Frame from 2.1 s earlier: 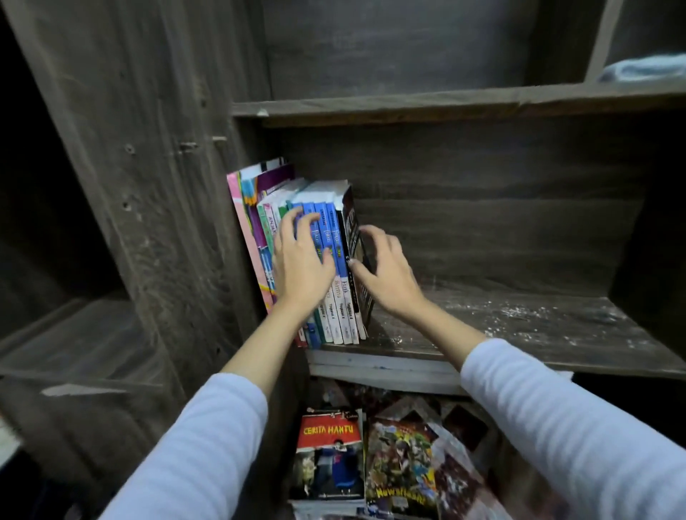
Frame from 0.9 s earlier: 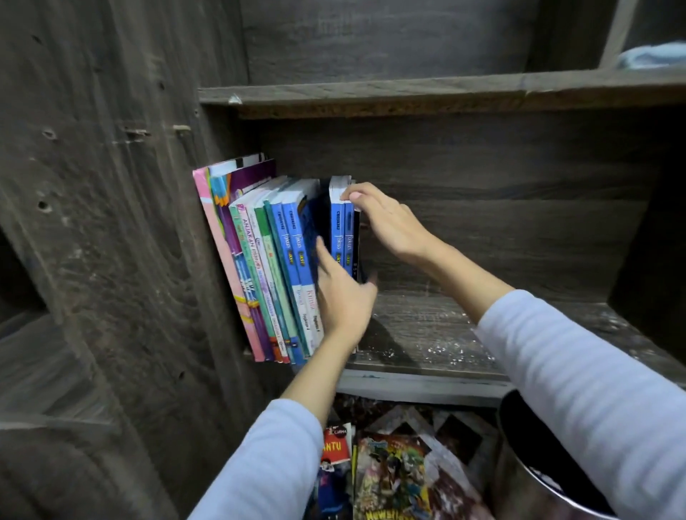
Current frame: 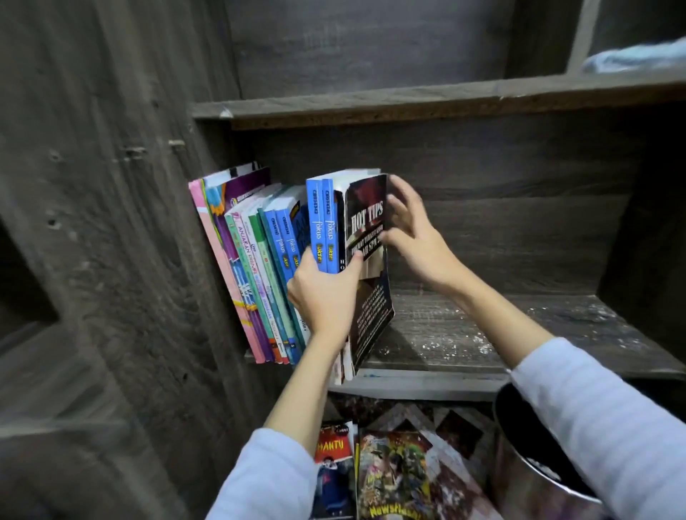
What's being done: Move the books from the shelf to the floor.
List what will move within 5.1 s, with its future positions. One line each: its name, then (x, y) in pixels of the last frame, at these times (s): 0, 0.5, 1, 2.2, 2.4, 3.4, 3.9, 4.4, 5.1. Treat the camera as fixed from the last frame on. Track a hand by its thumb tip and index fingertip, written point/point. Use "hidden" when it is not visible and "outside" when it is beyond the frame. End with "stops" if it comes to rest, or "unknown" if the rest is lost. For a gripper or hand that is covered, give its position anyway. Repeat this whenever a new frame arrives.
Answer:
book bunch with black Hot Tips cover: (350, 268) (320, 334) outside outside outside outside stops
book bunch with blue Fokus Kimia cover: (289, 257) (289, 257) (289, 257) (289, 257) (289, 257) (289, 257) (289, 257) (297, 280) (318, 262)
left hand: (358, 246)/(333, 267) (329, 306)/(283, 316) outside outside outside (274, 359)/(270, 335) (251, 241)/(238, 199) (251, 242)/(238, 199) (334, 248)/(291, 238)
right hand: (378, 233)/(388, 177) (406, 311)/(381, 279) (370, 494)/(357, 461) outside outside (325, 326)/(319, 317) (276, 230)/(267, 194) (279, 216)/(259, 194) (300, 207)/(294, 206)

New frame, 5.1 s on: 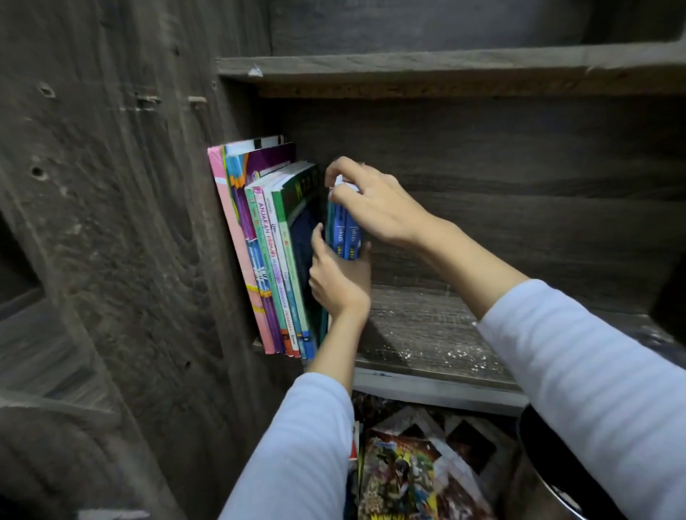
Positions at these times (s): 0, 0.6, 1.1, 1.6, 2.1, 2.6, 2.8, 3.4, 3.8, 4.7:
book bunch with blue Fokus Kimia cover: (345, 252) (339, 257) (351, 261) (306, 363) outside outside outside outside stops
left hand: (362, 238)/(316, 223) (345, 222)/(322, 226) (354, 240)/(322, 221) (254, 414)/(212, 374) outside outside outside outside (295, 474)/(305, 472) (194, 419)/(213, 398)
right hand: (332, 188)/(324, 186) (387, 233)/(410, 191) (382, 259)/(399, 223) (344, 399)/(348, 337) outside/(336, 486) outside outside (330, 497)/(331, 468) (374, 419)/(375, 413) (371, 361)/(356, 354)

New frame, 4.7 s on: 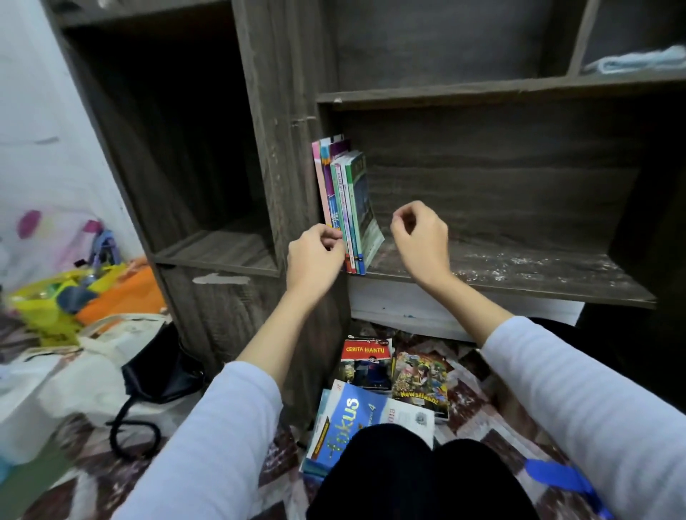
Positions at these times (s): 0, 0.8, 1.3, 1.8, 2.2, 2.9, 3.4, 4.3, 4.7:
book bunch with green OMG 7.0 cover: (355, 212) (353, 209) (355, 202) (363, 199) (361, 198) (371, 215) (492, 371) (499, 476) (507, 478)
left hand: (336, 237)/(340, 233) (346, 209)/(332, 180) (366, 205)/(342, 183) (370, 204)/(344, 196) (364, 212)/(335, 212) (359, 244)/(333, 231) (467, 374)/(447, 352) (468, 453)/(435, 448) (463, 451)/(453, 437)
right hand: (399, 215)/(394, 217) (342, 170)/(340, 149) (348, 151)/(344, 163) (360, 155)/(353, 160) (387, 202)/(404, 169) (413, 220)/(416, 215) (540, 377)/(538, 373) (518, 455)/(524, 462) (533, 477)/(546, 476)

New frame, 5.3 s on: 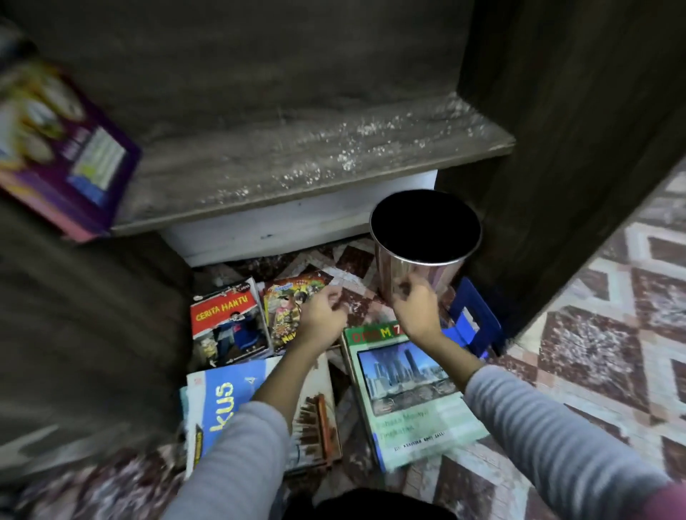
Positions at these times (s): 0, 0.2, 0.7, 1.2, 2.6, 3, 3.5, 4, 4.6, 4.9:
book bunch with purple Buku Nota cover: (59, 145) (59, 145) (59, 145) outside outside outside (298, 266) (394, 354) (387, 373) (389, 372)
left hand: (345, 302)/(342, 288) (321, 263)/(320, 247) (64, 177)/(35, 148) outside outside outside (270, 322)/(253, 289) (367, 367)/(359, 361) (361, 372)/(352, 369) (349, 348)/(350, 353)
right hand: (397, 295)/(396, 286) (374, 252)/(369, 240) (191, 146)/(174, 131) outside outside outside (375, 241)/(364, 223) (419, 315)/(423, 304) (396, 331)/(413, 317) (407, 330)/(414, 312)

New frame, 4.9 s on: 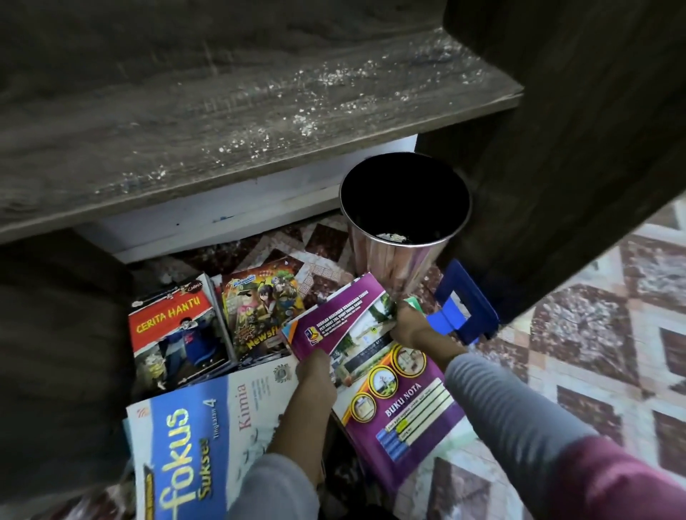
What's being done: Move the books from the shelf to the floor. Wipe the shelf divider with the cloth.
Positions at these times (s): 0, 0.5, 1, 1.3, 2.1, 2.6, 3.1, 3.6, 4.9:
book bunch with purple Buku Nota cover: (375, 377) (405, 342) stops
shiny metal waste bin: (403, 220) (403, 220) (403, 220) (403, 220) hidden hidden hidden hidden (419, 210)
left hand: (327, 355)/(329, 358) (328, 246)/(332, 222) outside unknown
right hand: (393, 326)/(399, 302) (424, 226)/(410, 210) outside unknown

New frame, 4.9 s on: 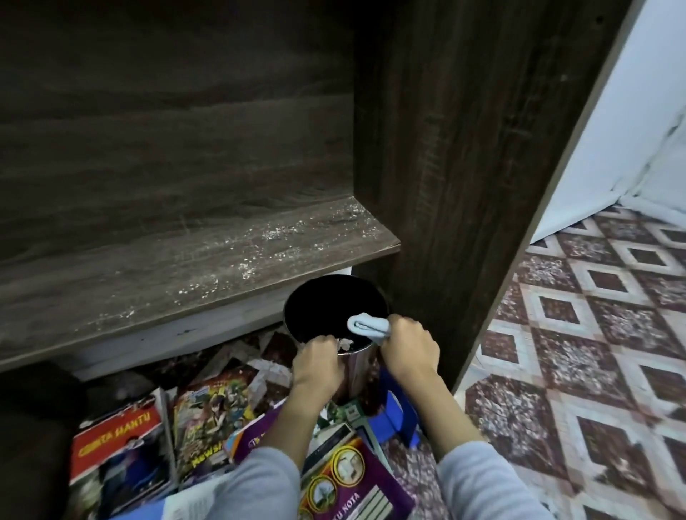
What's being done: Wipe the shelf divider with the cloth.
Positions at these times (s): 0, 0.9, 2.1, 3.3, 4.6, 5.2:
light blue cloth: (375, 327) (378, 308) (364, 226) (335, 210) (328, 250) (326, 246)
shiny metal waste bin: (338, 327) (335, 313) (326, 324) (323, 318) (316, 316) (311, 317)
left hand: (332, 357)/(331, 341) (340, 333)/(344, 331) (332, 346)/(339, 337) (332, 390)/(332, 362) (326, 367)/(324, 363) (324, 339)/(326, 331)
right hand: (390, 332)/(388, 327) (388, 314)/(388, 305) (361, 232)/(369, 214) (336, 210)/(336, 203) (331, 246)/(314, 239) (326, 260)/(315, 236)

